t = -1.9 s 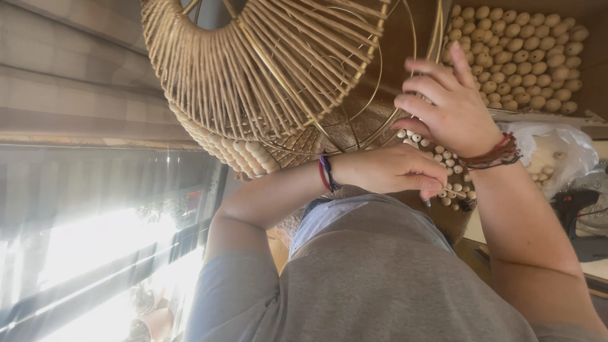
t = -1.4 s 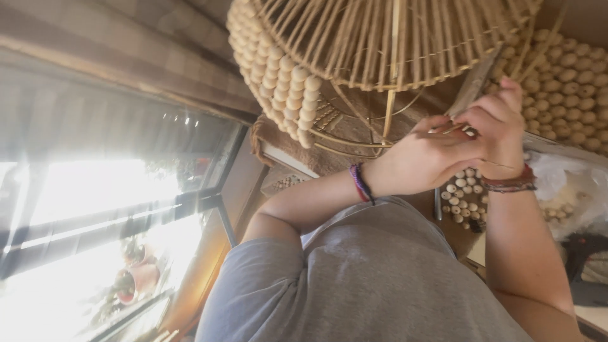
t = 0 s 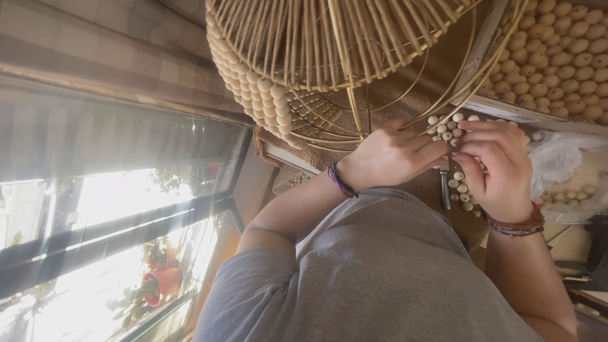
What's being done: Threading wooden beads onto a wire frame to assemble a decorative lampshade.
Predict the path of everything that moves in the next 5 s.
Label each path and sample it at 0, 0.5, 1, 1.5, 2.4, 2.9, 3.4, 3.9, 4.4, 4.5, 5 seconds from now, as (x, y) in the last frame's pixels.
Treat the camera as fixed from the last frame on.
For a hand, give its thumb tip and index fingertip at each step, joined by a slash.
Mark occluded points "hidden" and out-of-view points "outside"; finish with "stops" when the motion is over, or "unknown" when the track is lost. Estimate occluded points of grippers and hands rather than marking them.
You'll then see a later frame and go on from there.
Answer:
wire lampshade frame with twine and beads: (347, 62) (346, 68) (330, 49) (323, 47) (333, 50) (332, 50) (335, 48) (338, 49) (336, 45) (340, 43) (332, 43)
twine strand for threading: (450, 153) (459, 159) (453, 169) (445, 171) (446, 167) (445, 167) (446, 163) (446, 160) (445, 164) (446, 164) (452, 164)
round wooden bead: hidden hidden hidden hidden hidden hidden (476, 154) (468, 169) (444, 171) (428, 169) hidden
left hand: (445, 155)/(436, 152) (444, 165)/(435, 164) (442, 167)/(441, 163) (432, 158)/(431, 159) (429, 152)/(426, 160) (433, 159)/(424, 160) (432, 158)/(424, 159) (434, 157)/(425, 159) (444, 166)/(437, 157) (445, 179)/(449, 149) (446, 158)/(439, 154)
right hand: (459, 149)/(461, 152) (499, 164)/(499, 165) (496, 176)/(498, 173) (466, 165)/(475, 158) (466, 159)/(478, 152) (468, 147)/(475, 137) (474, 159)/(481, 147) (453, 176)/(470, 160) (441, 174)/(454, 168) (426, 175)/(440, 165) (480, 161)/(481, 151)

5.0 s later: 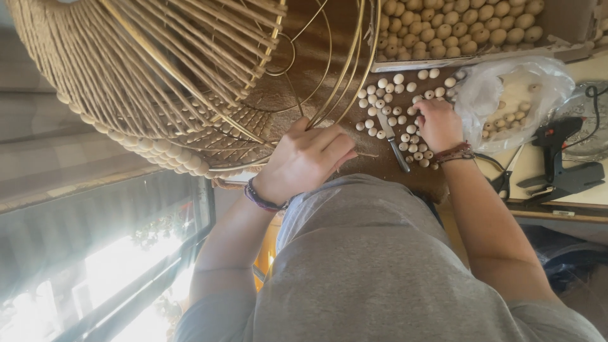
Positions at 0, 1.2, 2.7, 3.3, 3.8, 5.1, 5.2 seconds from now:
wire lampshade frame with twine and beads: (199, 81) (204, 89) (209, 88) (209, 87) (209, 89) stops
round wooden bead: hidden hidden hidden hidden (381, 133) (361, 130) (361, 131)
round wooden bead: hidden hidden (377, 151) (380, 128) (383, 106) (376, 106) (375, 109)
left hand: (355, 152)/(350, 149) (348, 151)/(352, 146) (351, 150)/(354, 144) (353, 147)/(356, 127) (351, 143)/(346, 140) (363, 149)/(354, 114) (363, 147)/(355, 114)
right hand: (418, 117)/(415, 107) (378, 155)/(383, 136) (363, 163)/(355, 144) (355, 138)/(347, 138) (390, 107)/(369, 109) (385, 106)/(370, 112) (385, 109)/(368, 118)

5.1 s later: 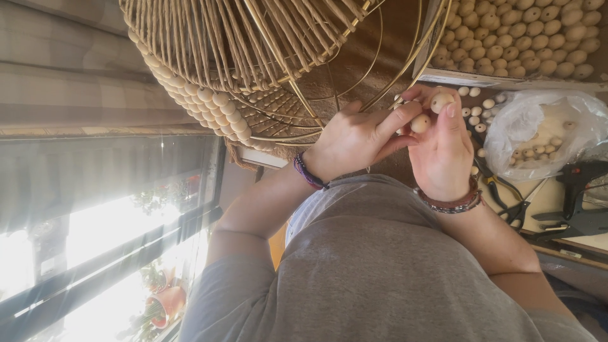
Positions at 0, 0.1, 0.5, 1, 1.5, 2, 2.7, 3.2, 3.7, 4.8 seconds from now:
wire lampshade frame with twine and beads: (280, 59) (280, 59) (277, 58) (277, 59) (271, 59) (263, 58) (276, 58) (277, 59) (273, 56) (267, 59)
twine strand for threading: hidden hidden hidden hidden hidden (399, 142) (397, 144) (417, 151) (416, 149) (418, 144)
round wooden bead: (420, 123) (420, 125) (422, 124) (414, 128) (398, 130) (388, 134) hidden hidden hidden hidden
round wooden bead: (442, 103) (442, 105) (438, 109) (428, 120) (439, 115) (417, 146) (408, 138) (407, 142) hidden hidden
left hand: (415, 144)/(418, 107) (415, 142)/(418, 107) (412, 137)/(416, 110) (416, 147)/(413, 109) (404, 142)/(401, 118) (389, 142)/(387, 132) (398, 152)/(402, 130) (410, 154)/(406, 137) (414, 157)/(416, 142) (408, 145)/(405, 137)
right hand: (454, 103)/(432, 108) (454, 105)/(432, 113) (455, 109)/(431, 117) (441, 118)/(418, 103) (456, 115)/(429, 108) (409, 156)/(415, 129) (410, 140)/(415, 126) (418, 142)/(418, 146) (423, 149)/(424, 152) (433, 146)/(434, 131)

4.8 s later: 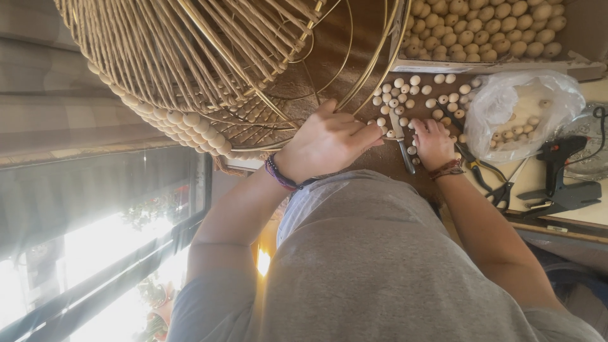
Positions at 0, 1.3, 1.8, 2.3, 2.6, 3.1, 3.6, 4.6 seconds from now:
wire lampshade frame with twine and beads: (230, 66) (229, 71) (231, 69) (229, 66) (230, 65) (228, 66) (229, 65) (242, 10)
twine strand for threading: (391, 139) (390, 139) (389, 138) (388, 137) (388, 137) (389, 135) (378, 138) (404, 142)
round wooden bead: hidden (409, 133) (409, 138) (376, 141) hidden hidden hidden hidden
round wooden bead: hidden (423, 142) (422, 144) (404, 145) (410, 136) (412, 138) (387, 138) hidden
left hand: (382, 140)/(378, 132) (377, 142)/(374, 140) (375, 141)/(373, 140) (385, 181)/(394, 110) (381, 142)/(395, 125) (378, 138)/(379, 134) (383, 148)/(386, 128) (387, 134)/(393, 133)
right hand: (415, 136)/(414, 121) (411, 139)/(400, 124) (410, 142)/(396, 131) (372, 153)/(376, 134) (412, 144)/(388, 124) (405, 149)/(418, 124) (394, 142)/(397, 127) (506, 124)/(513, 118)

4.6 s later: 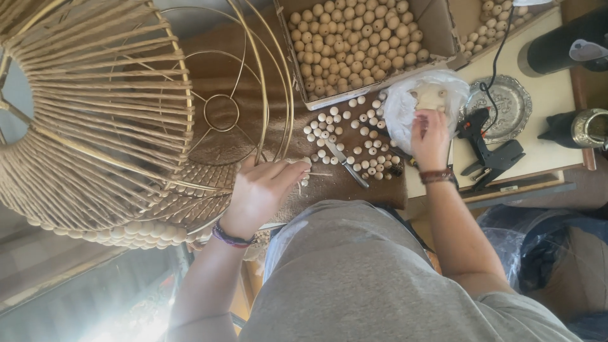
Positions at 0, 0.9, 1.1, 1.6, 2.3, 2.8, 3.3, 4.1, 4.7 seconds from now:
wire lampshade frame with twine and beads: (133, 123) (133, 136) (129, 137) (121, 139) (131, 135) (154, 155) stops
twine strand for threading: (317, 174) (317, 173) (315, 173) (310, 176) (307, 185) (300, 178) (301, 178) (293, 182) (309, 173)
round wooden bead: hidden hidden hidden hidden (425, 101) (327, 159) (330, 162) (305, 175) (302, 176)
round wooden bead: hidden hidden hidden hidden (424, 111) hidden hidden (316, 166) (334, 162)
left hand: (300, 173)/(305, 170) (304, 174)/(306, 171) (302, 175)/(304, 171) (288, 174)/(298, 170) (293, 182)/(293, 182) (287, 185)/(285, 184) (285, 186)/(284, 188) (286, 182)/(285, 185) (291, 179)/(287, 183)
right hand: (411, 123)/(414, 117) (405, 121)/(407, 123) (426, 104)/(423, 99) (412, 104)/(420, 94) (427, 95)/(417, 95) (329, 157)/(320, 153) (329, 165)/(324, 158) (311, 180)/(301, 158) (340, 150)/(325, 161)

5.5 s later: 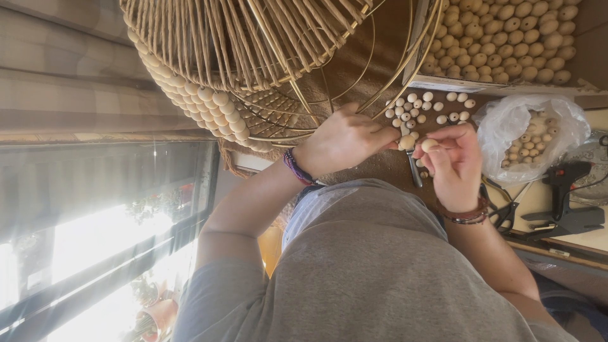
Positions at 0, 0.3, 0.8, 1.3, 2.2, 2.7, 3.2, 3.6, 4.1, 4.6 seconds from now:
wire lampshade frame with twine and beads: (279, 60) (280, 58) (278, 60) (279, 60) (278, 60) (277, 62) (283, 57) (291, 61) (284, 84) (293, 87)
twine strand for threading: (398, 143) (401, 142) (406, 141) (409, 142) (399, 146) (412, 147) (418, 147) (379, 161) (336, 177) (296, 192)
round wooden bead: (407, 143) (392, 140) hidden hidden hidden hidden hidden hidden hidden hidden
round wooden bead: (429, 145) (406, 140) hidden hidden hidden hidden hidden hidden hidden hidden
round wooden bead: hidden hidden hidden (436, 140) (408, 147) hidden hidden hidden hidden hidden
left hand: (398, 143)/(393, 138) (394, 151)/(410, 117) (396, 146)/(391, 146) (394, 146)/(381, 149) (399, 148)/(384, 147) (395, 150)/(384, 149) (395, 150)/(375, 153) (388, 159)/(368, 163) (379, 190)/(368, 186) (313, 208)/(314, 204)
right hand: (431, 143)/(434, 135) (405, 139)/(410, 129) (438, 128)/(423, 136) (436, 143)/(434, 131) (416, 149)/(417, 140) (428, 141)/(429, 142) (469, 123)/(465, 117) (364, 124)/(367, 110) (352, 149)/(365, 135) (363, 143)/(373, 129)

